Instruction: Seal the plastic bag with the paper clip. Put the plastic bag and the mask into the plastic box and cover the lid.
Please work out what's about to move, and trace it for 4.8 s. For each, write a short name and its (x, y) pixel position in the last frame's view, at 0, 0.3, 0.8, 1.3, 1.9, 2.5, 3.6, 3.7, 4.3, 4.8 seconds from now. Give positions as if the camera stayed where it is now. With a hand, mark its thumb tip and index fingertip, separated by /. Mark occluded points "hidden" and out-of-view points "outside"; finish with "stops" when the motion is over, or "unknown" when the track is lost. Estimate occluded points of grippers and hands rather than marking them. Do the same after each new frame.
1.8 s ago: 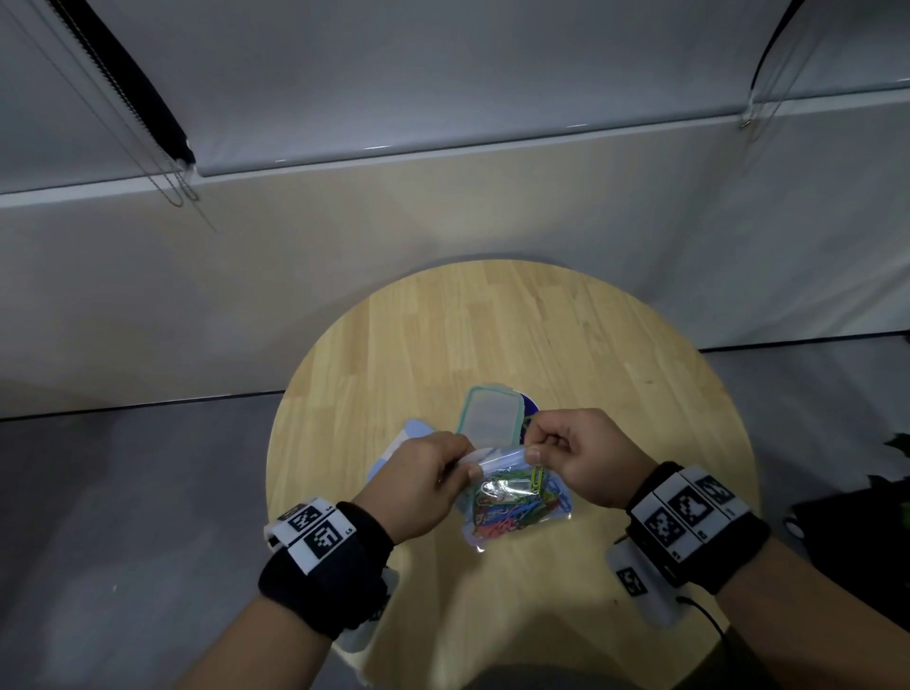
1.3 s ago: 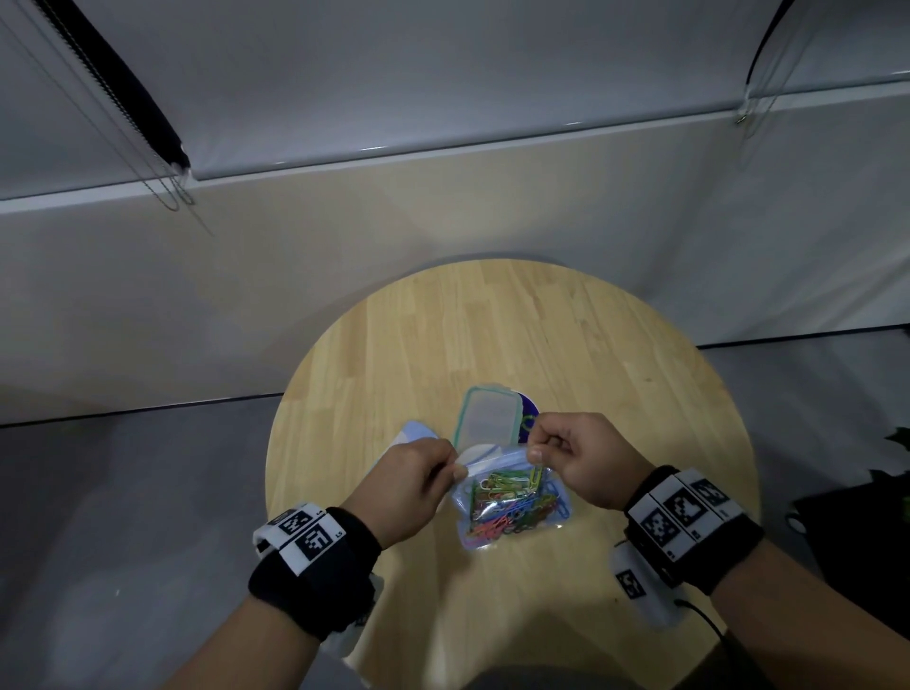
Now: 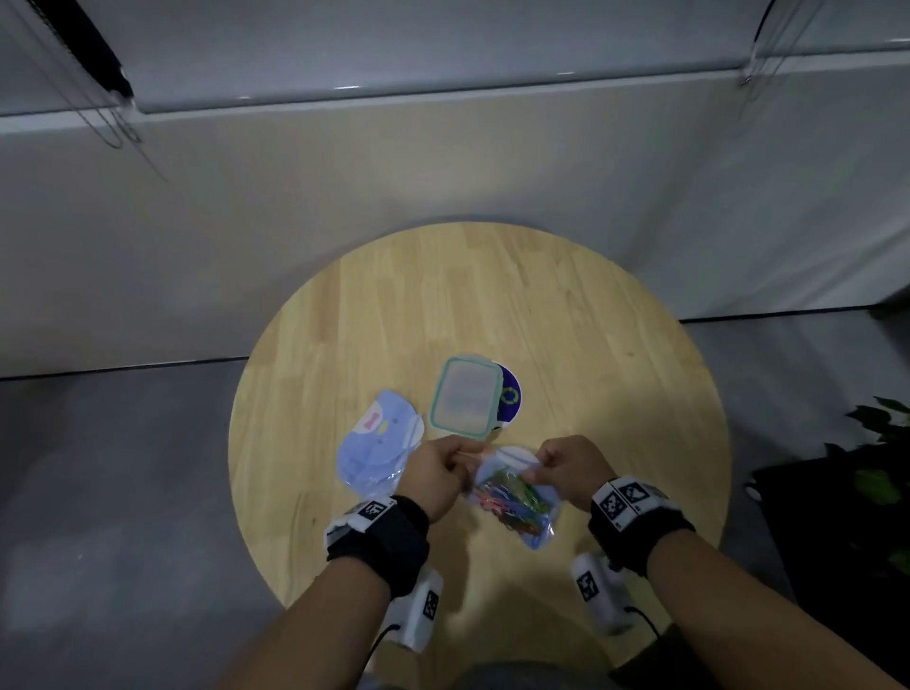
clear plastic bag of colorful paper clips: (516, 497) (541, 459) (545, 451) (546, 441) stops
clear lid with green rim: (468, 397) (468, 397) (471, 383) (478, 483) (479, 509) (467, 505) (503, 455) (544, 461) (560, 508) (558, 502)
clear plastic box: (468, 407) (468, 407) (471, 393) (480, 486) (482, 509) (473, 512) stops
blue mask in clear wrapper: (378, 444) (378, 444) (378, 444) (378, 444) (378, 444) (391, 439) (389, 461) (402, 462) (474, 491) (470, 474)
left hand: (453, 466)/(481, 453) (409, 471)/(422, 468) (453, 416)/(433, 412) (443, 520)/(434, 506) (458, 531)/(448, 517) (381, 431)/(371, 448) (355, 466)/(360, 465) (370, 470)/(375, 468) (434, 489)/(434, 480) (435, 472)/(433, 485)
right hand: (527, 479)/(547, 478) (572, 469)/(576, 464) (585, 472)/(576, 462) (493, 470)/(491, 437) (485, 497)/(500, 498) (492, 502)/(509, 500) (539, 447)/(541, 436) (568, 448)/(573, 438) (580, 498)/(579, 482) (511, 464)/(508, 451)

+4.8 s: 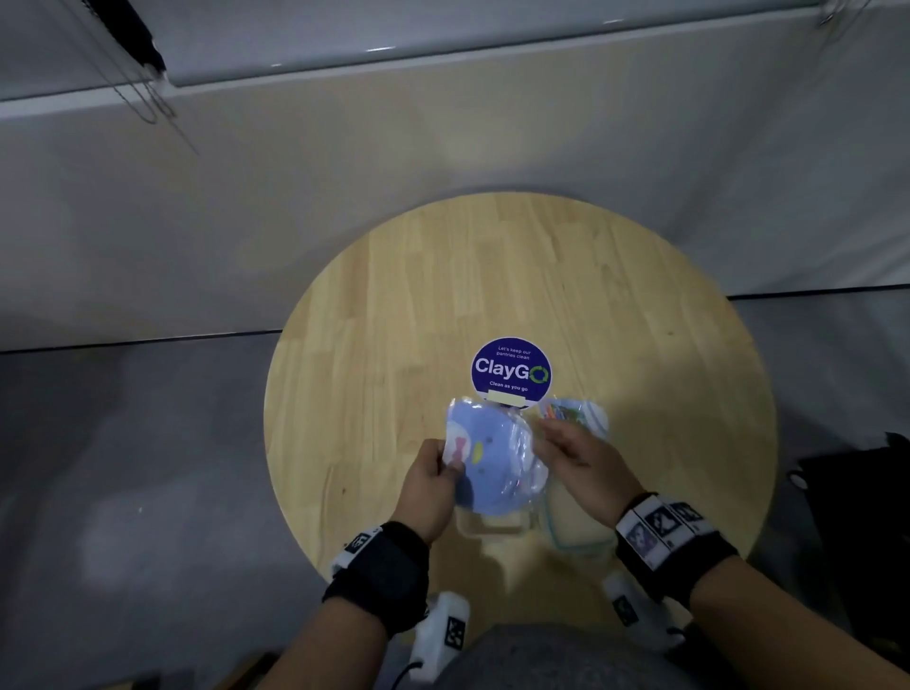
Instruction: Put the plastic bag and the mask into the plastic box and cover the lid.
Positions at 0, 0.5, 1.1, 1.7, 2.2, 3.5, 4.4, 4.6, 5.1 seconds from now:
clear lid with green rim: (572, 516) (572, 516) (572, 516) (572, 516) (572, 516) (494, 531) (450, 519) stops
clear plastic box: (495, 516) (495, 516) (495, 516) (495, 516) (503, 530) (494, 536) (436, 538) (439, 535) (440, 530)
blue mask in clear wrapper: (495, 455) (487, 450) (498, 498) (497, 505) (494, 514) hidden (480, 500) (477, 501) (471, 496)
left hand: (460, 451)/(458, 464) (457, 445)/(464, 429) (486, 480)/(485, 442) (480, 485)/(491, 448) (467, 491)/(471, 461) (463, 510)/(459, 491) (460, 504)/(437, 488) (450, 506)/(433, 493) (441, 485)/(417, 486)
right hand: (538, 446)/(535, 432) (503, 446)/(501, 429) (513, 489)/(516, 458) (499, 484)/(496, 449) (519, 483)/(489, 442) (530, 507)/(516, 467) (496, 491)/(512, 483) (495, 497)/(504, 494) (489, 488)/(515, 467)

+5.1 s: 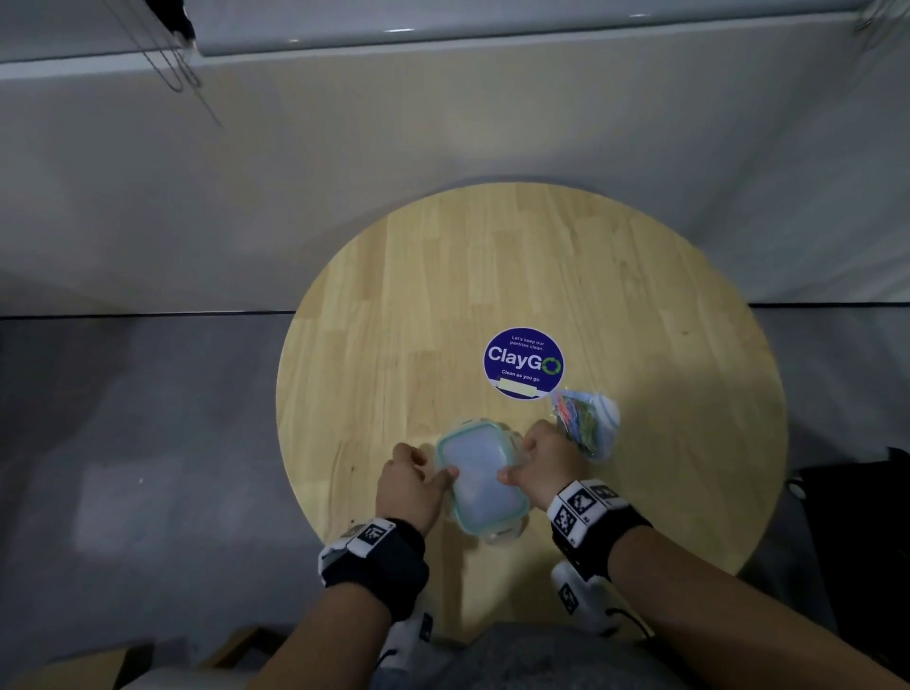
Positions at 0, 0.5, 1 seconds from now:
left hand: (452, 467)/(427, 467) (453, 463)/(452, 415) (471, 447)/(465, 420)
right hand: (499, 472)/(526, 453) (492, 477)/(507, 439) (516, 566)/(503, 503)

